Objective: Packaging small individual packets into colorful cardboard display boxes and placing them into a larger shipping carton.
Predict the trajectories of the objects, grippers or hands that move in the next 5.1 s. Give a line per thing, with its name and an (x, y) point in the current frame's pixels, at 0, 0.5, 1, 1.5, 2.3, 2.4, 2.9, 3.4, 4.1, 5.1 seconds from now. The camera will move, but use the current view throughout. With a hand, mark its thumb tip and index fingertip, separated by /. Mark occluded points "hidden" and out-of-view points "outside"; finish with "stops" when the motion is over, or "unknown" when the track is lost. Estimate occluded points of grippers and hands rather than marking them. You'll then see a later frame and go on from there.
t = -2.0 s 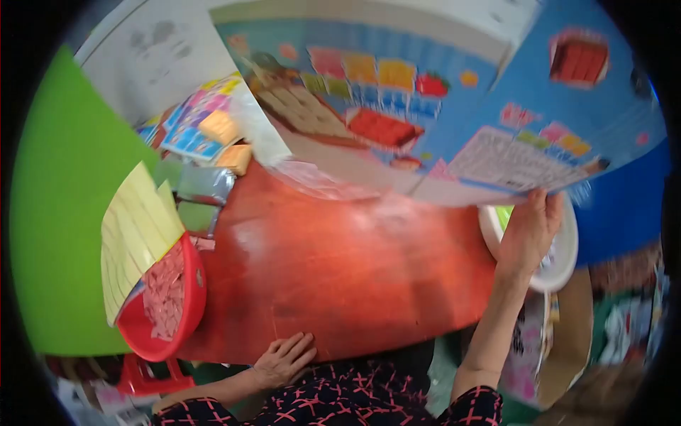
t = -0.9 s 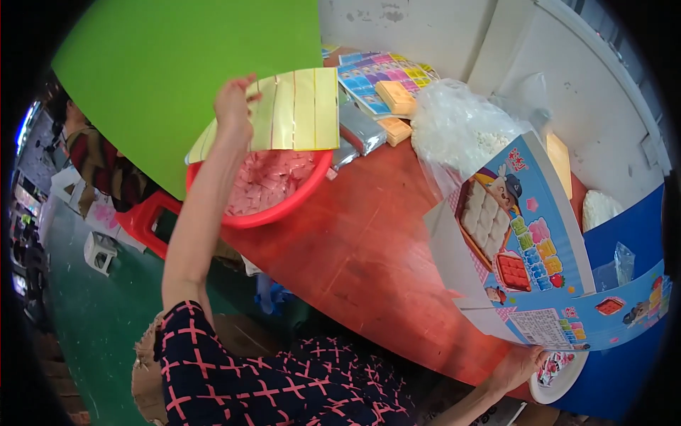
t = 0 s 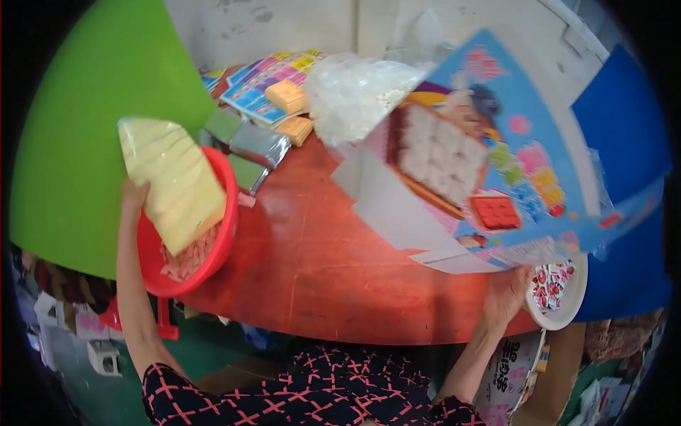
blue printed cardboard display box: (490, 176) (481, 186) (465, 192) (474, 258) (456, 253) (465, 261) (445, 297) (434, 252) (420, 251) (408, 245)
left hand: (147, 181)/(134, 169) (390, 162)/(409, 128) (392, 292)/(393, 277) (465, 292)/(463, 241) (456, 276)/(460, 262) (446, 265)/(447, 264) (469, 318)/(468, 316) (373, 225)/(348, 192) (286, 194)/(270, 176) (293, 194)/(331, 197)
right hand: (518, 283)/(526, 261) (490, 244)/(496, 227) (470, 223)/(485, 204) (482, 263)/(464, 250) (491, 263)/(476, 267) (502, 262)/(493, 270) (486, 271)/(473, 264) (473, 285)/(469, 263) (479, 290)/(469, 256) (487, 274)/(481, 234)

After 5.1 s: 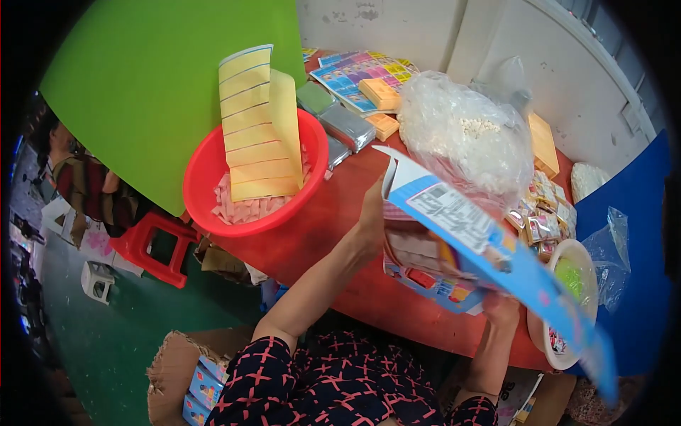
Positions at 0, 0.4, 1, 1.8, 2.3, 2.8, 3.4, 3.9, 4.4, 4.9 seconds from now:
blue printed cardboard display box: (458, 240) (453, 241) (464, 248) (488, 257) (522, 219) (511, 191) (491, 224) (487, 255) (498, 257) (491, 247)
left hand: (379, 165)/(409, 178) (389, 168)/(407, 163) (436, 206)/(443, 197) (418, 120)/(430, 128) (470, 175)/(473, 177) (431, 108)/(445, 116) (439, 124)/(447, 134) (441, 150)/(453, 164) (376, 175)/(379, 172) (404, 202)/(421, 212)
right hand: (512, 286)/(513, 253) (500, 362)/(493, 334) (521, 279)/(493, 247) (525, 250)/(533, 226) (543, 210)/(545, 191) (548, 204)/(555, 192) (536, 185)/(528, 165) (521, 195)/(500, 181) (542, 196)/(530, 194) (531, 202)/(515, 196)

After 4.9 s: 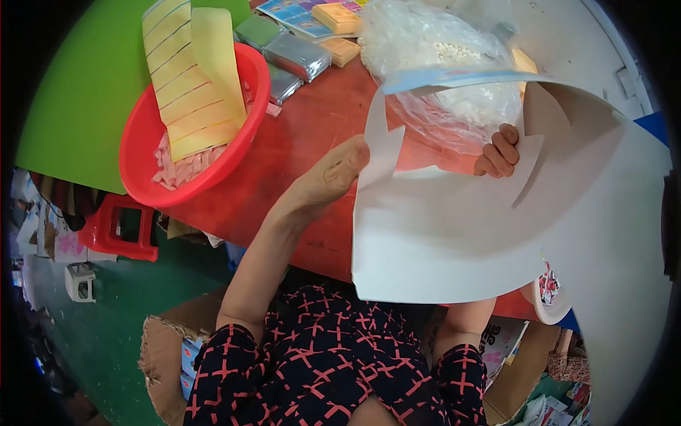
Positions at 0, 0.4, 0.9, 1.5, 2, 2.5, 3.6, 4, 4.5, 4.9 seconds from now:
blue printed cardboard display box: (484, 197) (465, 183) (444, 230) (423, 232) (419, 222) (419, 228) (414, 223) (422, 218) (423, 215) (418, 213)
left hand: (368, 138)/(391, 149) (345, 129)/(385, 142) (362, 181)/(368, 180) (343, 200)/(352, 202) (343, 194)/(356, 194) (349, 201)/(351, 201) (345, 210)/(322, 184) (371, 215)/(380, 189) (365, 223)/(372, 203) (362, 215)/(362, 206)
right hand: (531, 146)/(513, 136) (512, 146)/(489, 137) (478, 199)/(463, 203) (438, 217)/(426, 219) (428, 246)/(426, 235) (471, 271)/(469, 265) (396, 211)/(400, 206) (398, 203)/(400, 200) stops

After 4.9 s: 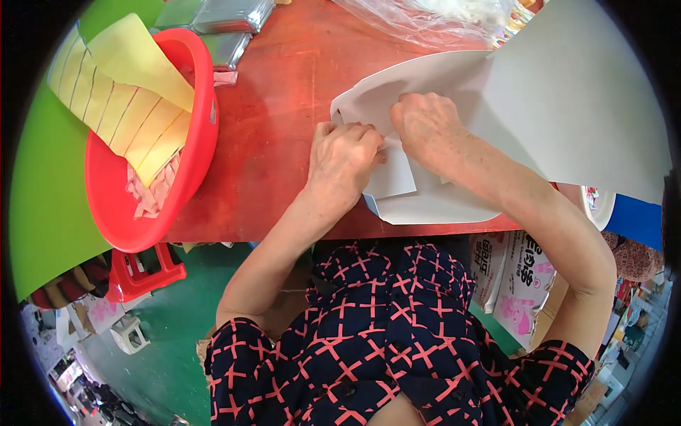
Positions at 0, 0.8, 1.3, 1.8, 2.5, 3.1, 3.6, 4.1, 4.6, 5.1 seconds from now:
blue printed cardboard display box: (442, 138) (450, 145) (441, 133) (266, 78) (279, 75) stops
clear plastic bag of white candies: (426, 17) (426, 17) (426, 17) (426, 17) outside outside stops
stack of candy packets: hidden hidden hidden (548, 50) (520, 90) (490, 108) (483, 140) (495, 147) (479, 134) (473, 134)
left hand: (376, 158)/(373, 148) (382, 161)/(394, 148) (381, 200)/(389, 187) (317, 158)/(311, 141) (427, 31)/(429, 23) (444, 74)/(416, 54) (442, 125)/(411, 113) (425, 124)/(404, 116) (470, 130)/(449, 125) (464, 138)/(442, 115)
right hand: (410, 129)/(412, 128) (489, 249)/(504, 215) (515, 171)/(517, 158) (430, 61)/(443, 26) (476, 101)/(489, 72) (498, 138)/(523, 113) (469, 142)/(489, 113) (498, 146)/(503, 123) (469, 155)/(482, 121) (527, 51)/(549, 53)

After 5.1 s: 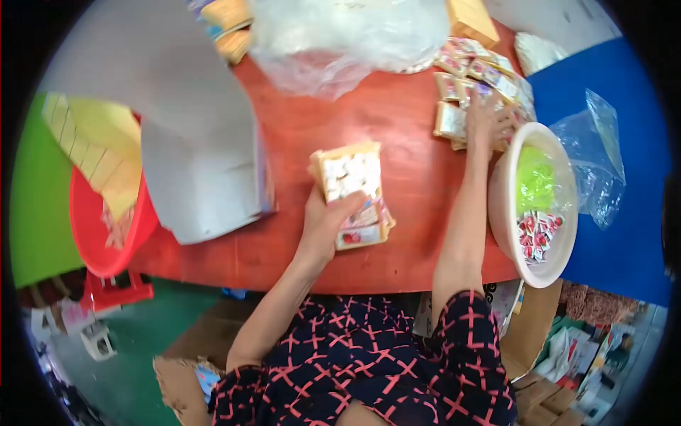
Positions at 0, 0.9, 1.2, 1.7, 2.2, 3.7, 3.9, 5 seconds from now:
blue printed cardboard display box: (197, 160) (197, 160) (197, 160) (197, 160) (197, 160) (217, 158) (287, 139) (367, 141)
stack of candy packets: (352, 196) (388, 130) (411, 141) (373, 168) (399, 229) (453, 190) (463, 203) (410, 123)
candy packet with blue label: (455, 120) (427, 182) (452, 165) (376, 181) hidden hidden hidden hidden
left hand: (359, 196)/(347, 171) (392, 126)/(379, 113) (417, 144)/(396, 125) (365, 194)/(350, 149) (392, 257)/(361, 176) (292, 206)/(282, 192) (328, 235)/(318, 216) (351, 235)/(358, 199)
right hand: (465, 92)/(493, 91) (419, 197)/(460, 175) (445, 180)/(473, 163) (396, 190)/(402, 164) (376, 257)/(405, 176) (467, 220)/(448, 173) (472, 232)/(458, 178) (421, 137)/(410, 87)

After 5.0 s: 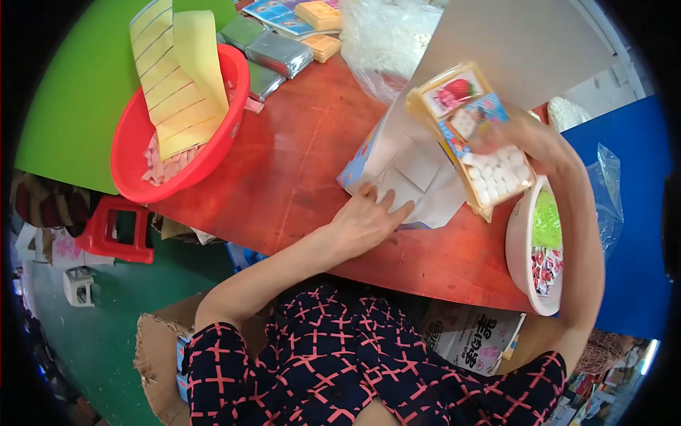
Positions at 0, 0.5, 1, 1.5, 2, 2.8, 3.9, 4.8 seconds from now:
blue printed cardboard display box: (420, 160) (402, 168) (377, 168) (373, 166) (364, 155) (358, 144) (294, 123) (294, 123)
stack of candy packets: (473, 138) (392, 148) (361, 164) (354, 164) (349, 140) (335, 107) stops
yellow candy packet with blue band: (489, 179) (489, 179) (489, 179) (489, 179) (489, 179) (489, 179) (489, 179) (472, 251)
small bunch of candy packets: hidden hidden hidden hidden hidden hidden (501, 110) (439, 131)
left hand: (389, 237)/(403, 206) (373, 250)/(383, 234) (360, 254)/(361, 228) (339, 227)/(342, 197) (337, 218)/(336, 214) (345, 210)/(339, 201) (402, 245)/(416, 233) (430, 140)/(417, 110)
right hand: (477, 151)/(468, 121) (392, 162)/(394, 160) (377, 176)/(366, 167) (354, 194)/(335, 141) (359, 162)/(324, 126) (347, 190)/(339, 182) (482, 109)/(493, 99) (457, 225)/(486, 197)

